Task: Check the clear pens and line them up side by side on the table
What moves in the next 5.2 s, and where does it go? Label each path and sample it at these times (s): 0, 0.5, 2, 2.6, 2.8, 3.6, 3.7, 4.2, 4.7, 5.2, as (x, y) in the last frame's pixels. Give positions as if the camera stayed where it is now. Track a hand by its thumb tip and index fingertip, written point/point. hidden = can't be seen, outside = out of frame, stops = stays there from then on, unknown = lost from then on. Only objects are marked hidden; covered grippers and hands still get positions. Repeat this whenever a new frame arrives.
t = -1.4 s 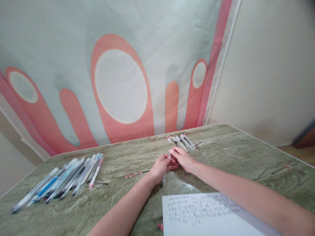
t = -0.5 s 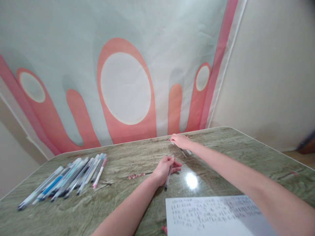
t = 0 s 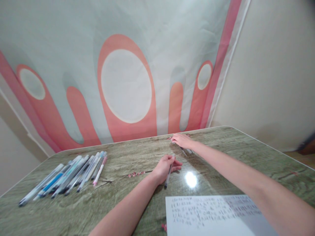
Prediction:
clear pen barrel: (169, 173) (169, 173) (166, 150) (163, 149) stops
left hand: (175, 157)/(175, 160) (175, 157)/(175, 160) (163, 148)/(164, 145) (160, 148)/(160, 147) (160, 148)/(161, 147) (160, 148)/(159, 150) stops
right hand: (173, 142)/(173, 143) (172, 141)/(170, 140) (172, 157)/(169, 158) (175, 151)/(173, 157) (175, 151)/(174, 157) (174, 152)/(173, 157) (174, 153)/(174, 156) (173, 154)/(173, 158) stops

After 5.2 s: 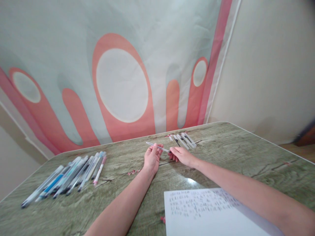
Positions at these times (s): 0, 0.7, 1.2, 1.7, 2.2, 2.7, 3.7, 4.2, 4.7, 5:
clear pen barrel: (159, 147) (159, 148) (158, 148) (157, 147) (135, 147) (148, 145) (152, 147) stops
thin black pen refill: hidden hidden hidden (162, 149) (165, 151) (177, 144) stops
left hand: (156, 145)/(156, 147) (156, 145)/(156, 147) (155, 145)/(155, 147) (154, 144)/(153, 146) (133, 145)/(136, 146) (146, 143)/(148, 144) (151, 143)/(153, 145) stops
right hand: (170, 149)/(170, 156) (169, 154)/(170, 156) (169, 156)/(170, 156) (171, 153)/(170, 155) (173, 153)/(175, 157) (183, 143)/(183, 144) (182, 148)/(183, 151) (177, 144)/(178, 143) (169, 142)/(171, 141) (175, 138)/(175, 138)

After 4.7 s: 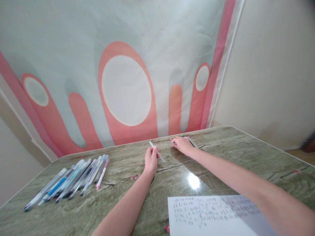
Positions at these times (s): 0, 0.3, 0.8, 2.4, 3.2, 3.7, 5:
clear pen barrel: (157, 151) (158, 152) (158, 152) (159, 153) (167, 154) (182, 144) (182, 146)
left hand: (156, 147)/(157, 150) (156, 148)/(158, 150) (158, 148)/(159, 150) (158, 148)/(159, 151) (167, 150)/(169, 149) (165, 150)/(168, 151) (166, 151)/(169, 152)
right hand: (172, 146)/(174, 145) (178, 142)/(178, 142) (181, 154)/(178, 151) unknown

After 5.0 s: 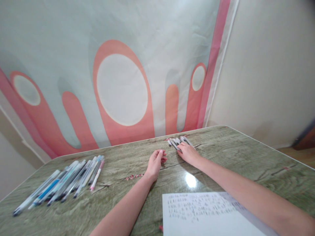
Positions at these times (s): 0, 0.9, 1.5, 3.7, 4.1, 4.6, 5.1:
clear pen with black ink: hidden hidden hidden hidden (163, 164) (172, 169) (170, 174)
clear pen cap: hidden hidden hidden hidden (169, 149) (177, 153) (175, 155)
left hand: (162, 151)/(165, 152) (167, 156)/(168, 151) (172, 152)/(171, 147) unknown
right hand: (178, 150)/(178, 150) (180, 147)/(178, 148) (181, 148)/(177, 148) (177, 158)/(172, 159) (179, 149)/(174, 146) (178, 147)/(176, 150) (175, 153)/(178, 159)

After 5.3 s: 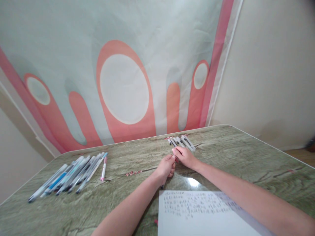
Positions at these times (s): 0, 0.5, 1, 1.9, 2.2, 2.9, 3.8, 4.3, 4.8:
clear pen with black ink: (168, 172) (167, 172) (168, 172) (168, 170) (168, 170) (168, 171) (167, 159) stops
clear pen cap: (174, 153) (174, 153) (174, 154) (164, 142) (165, 142) stops
left hand: (176, 155)/(176, 161) (176, 155)/(176, 161) (174, 152)/(177, 161) (172, 154)/(171, 156) (172, 154)/(172, 156) (172, 155)/(172, 156) (161, 148)/(161, 148) stops
right hand: (174, 150)/(176, 157) (173, 150)/(175, 157) (175, 147)/(177, 154) (164, 140)/(162, 141) (165, 140)/(162, 141) (166, 143)/(163, 141) (165, 159)/(167, 163) stops

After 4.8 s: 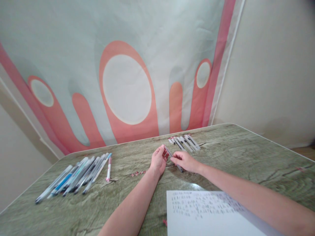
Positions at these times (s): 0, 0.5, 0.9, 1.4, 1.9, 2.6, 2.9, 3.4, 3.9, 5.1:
clear pen with black ink: (173, 159) (174, 159) (174, 158) (174, 159) (175, 160) (182, 146) (182, 146) (182, 146) (182, 147) (166, 145)
left hand: (164, 147)/(164, 148) (164, 147)/(164, 149) (163, 146)/(164, 149) (163, 146)/(163, 149) (158, 144)/(159, 146) (172, 142)/(172, 142) (173, 142)/(173, 142) (169, 140)/(171, 138) (169, 141)/(170, 138) (159, 143)/(160, 141)
right hand: (171, 159)/(175, 163) (171, 159)/(175, 163) (172, 159)/(175, 163) (172, 159)/(175, 163) (172, 159)/(176, 163) (182, 145)/(180, 149) (181, 145)/(180, 149) (181, 145)/(179, 150) (181, 145)/(179, 150) (178, 147)/(175, 155)

